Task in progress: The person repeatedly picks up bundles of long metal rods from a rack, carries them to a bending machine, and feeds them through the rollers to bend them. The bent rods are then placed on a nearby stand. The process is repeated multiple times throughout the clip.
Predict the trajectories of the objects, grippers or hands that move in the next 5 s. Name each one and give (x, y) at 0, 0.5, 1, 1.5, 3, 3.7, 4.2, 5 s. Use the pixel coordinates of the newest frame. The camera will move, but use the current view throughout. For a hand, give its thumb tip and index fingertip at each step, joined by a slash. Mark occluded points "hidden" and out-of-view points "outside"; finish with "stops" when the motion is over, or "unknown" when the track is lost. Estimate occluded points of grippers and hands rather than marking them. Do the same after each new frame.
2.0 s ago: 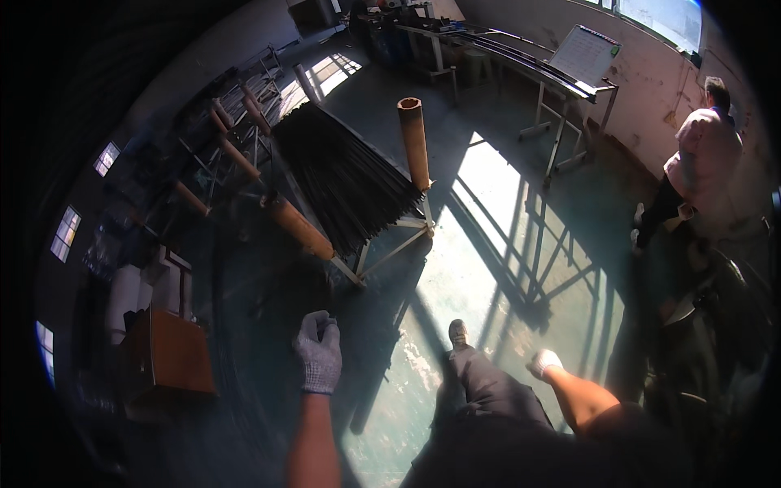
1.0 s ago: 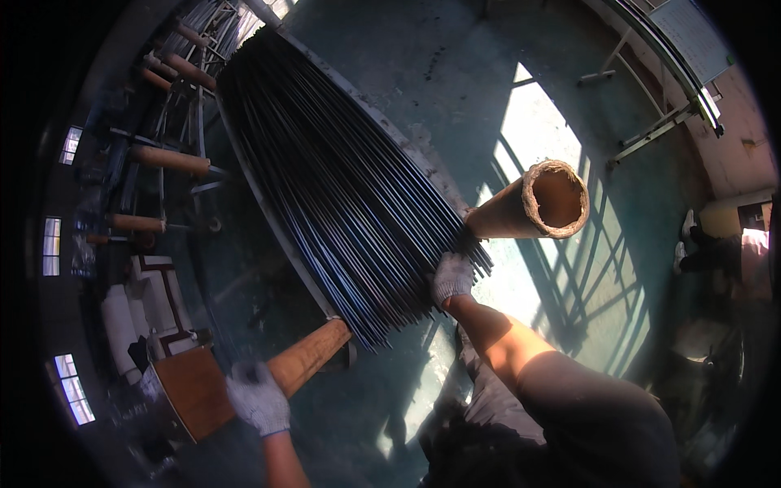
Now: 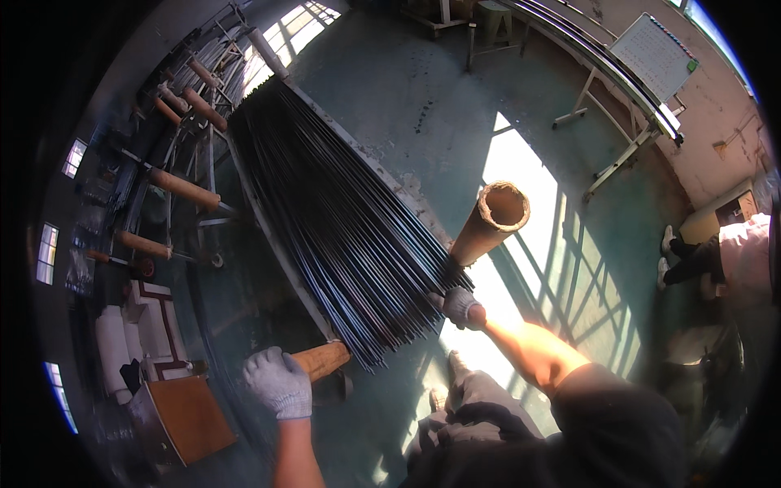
bundle of long dark metal rods: (376, 232) (441, 360) (517, 477) outside hidden hidden hidden hidden
left hand: (287, 357)/(282, 356) (435, 348)/(450, 354) (503, 438)/(506, 439) outside unknown
right hand: (435, 297)/(450, 316) outside outside outside unknown

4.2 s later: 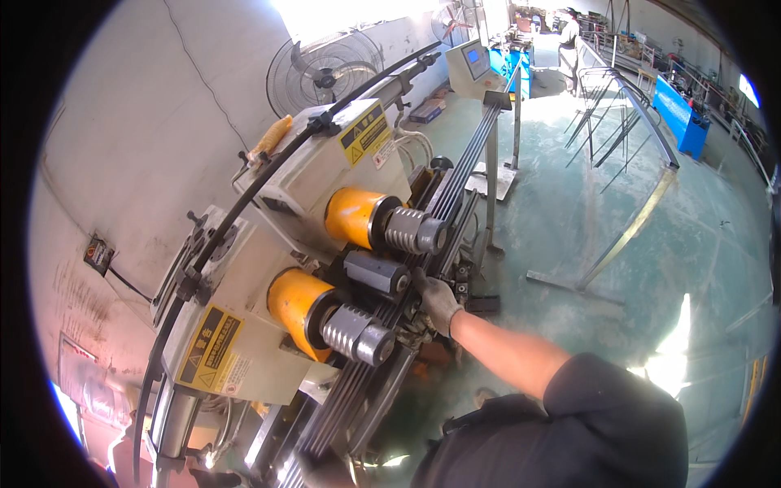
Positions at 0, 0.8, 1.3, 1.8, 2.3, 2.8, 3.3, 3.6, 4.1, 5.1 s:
bundle of long dark metal rods: (400, 299) (408, 286) (405, 271) (362, 339) (398, 285) stops
left hand: (300, 458)/(306, 442) (293, 474)/(295, 459) outside outside outside (367, 467)/(367, 462) (382, 462)/(389, 463) (411, 476)/(416, 475) (401, 475)/(407, 472) outside
right hand: (416, 269)/(405, 284) (479, 323)/(481, 328) (510, 378)/(511, 378) (487, 381)/(488, 381) (461, 414)/(464, 405) (507, 356)/(512, 355) (507, 355)/(511, 354) (511, 354)/(514, 351) (494, 345)/(493, 341) (465, 407)/(466, 400)

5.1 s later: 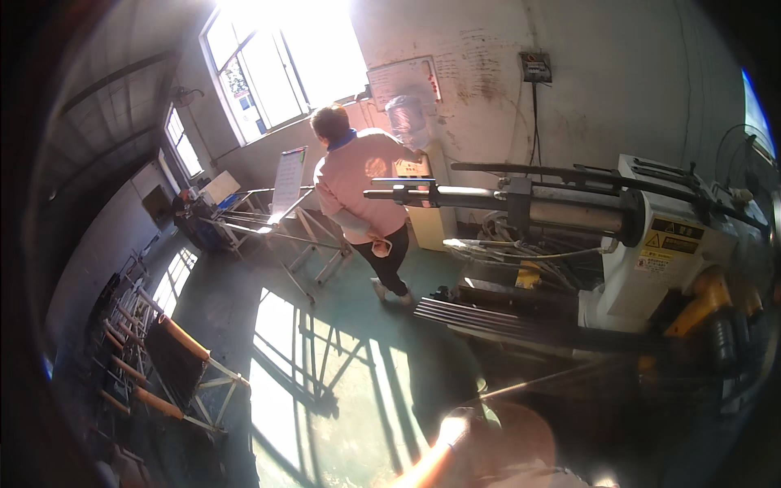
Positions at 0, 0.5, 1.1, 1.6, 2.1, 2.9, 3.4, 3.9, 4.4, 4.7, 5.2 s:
bundle of long dark metal rods: (726, 356) (726, 356) (730, 358) (752, 352) (747, 354) (743, 358) (738, 358) (733, 358) (729, 363) (731, 367) hidden
left hand: (478, 413)/(476, 414) (515, 350)/(517, 353) (760, 205)/(745, 205) unknown
right hand: (598, 460)/(599, 459) (613, 468)/(611, 469) (732, 373)/(727, 367) (731, 342)/(729, 339) (729, 342)/(729, 341) (727, 342)/(725, 339) (724, 345)/(722, 343) (720, 347)/(719, 345) stops

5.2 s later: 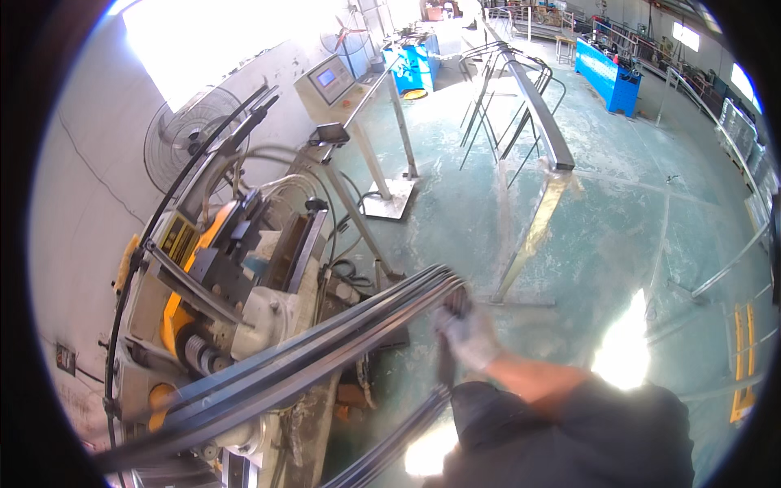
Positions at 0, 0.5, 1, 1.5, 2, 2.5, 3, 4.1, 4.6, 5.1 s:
bundle of long dark metal rods: (449, 335) (573, 137) (551, 104) hidden hidden hidden hidden hidden hidden hidden
left hand: outside (447, 368)/(449, 358) (468, 392)/(466, 392) outside outside unknown
right hand: (434, 310)/(432, 310) (562, 129)/(565, 127) (539, 94)/(541, 97) (493, 366)/(490, 362) (431, 430)/(426, 427) outside outside unknown

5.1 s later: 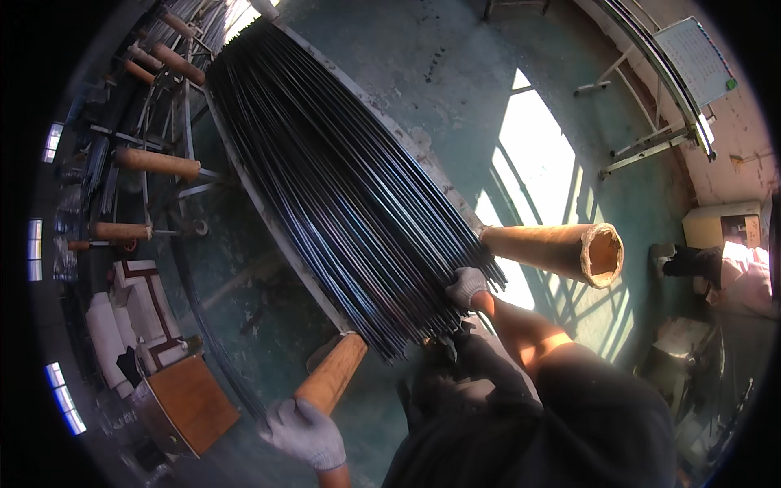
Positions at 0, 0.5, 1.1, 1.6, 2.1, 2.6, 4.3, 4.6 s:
bundle of long dark metal rods: hidden (376, 188) (412, 236) (482, 403) (576, 485) outside outside outside
left hand: (297, 405)/(292, 406) (292, 405)/(290, 408) (386, 410)/(385, 409) (454, 337)/(462, 347) (624, 487)/outside unknown
right hand: (448, 289)/(456, 283) (448, 284)/(450, 288) (486, 347)/(502, 344) outside (556, 482)/(557, 481) (575, 482)/(569, 482) outside outside

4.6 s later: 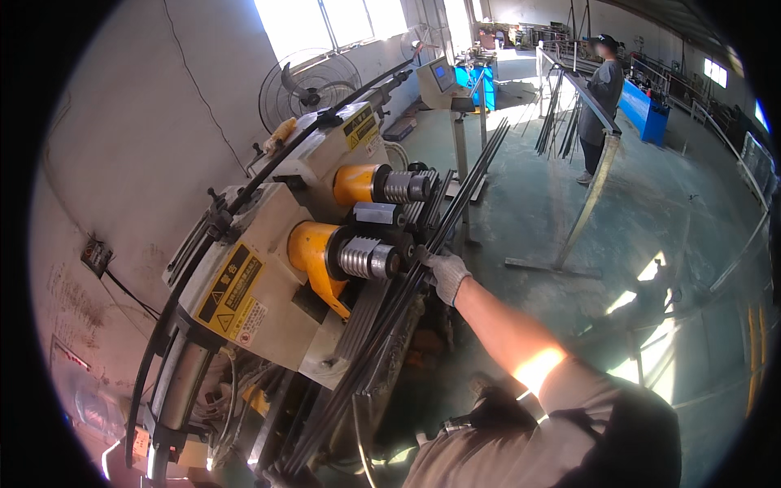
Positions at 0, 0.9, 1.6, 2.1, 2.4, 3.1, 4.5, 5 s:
bundle of long dark metal rods: (405, 287) (397, 247) (402, 242) (404, 238) (403, 221) (302, 325) (388, 223) (388, 223)
left hand: (290, 459)/(276, 460) (305, 434)/(291, 441) (305, 442)/(299, 446) (321, 416)/(309, 418) (331, 419)/(314, 418) outside (393, 439)/(385, 439) (368, 440)/(372, 429)
right hand: (422, 249)/(419, 251) (398, 239)/(394, 237) (403, 235)/(400, 243) (425, 249)/(422, 255) (439, 259)/(434, 262) (486, 357)/(488, 355) (465, 324)/(470, 322) (469, 317)/(471, 314)

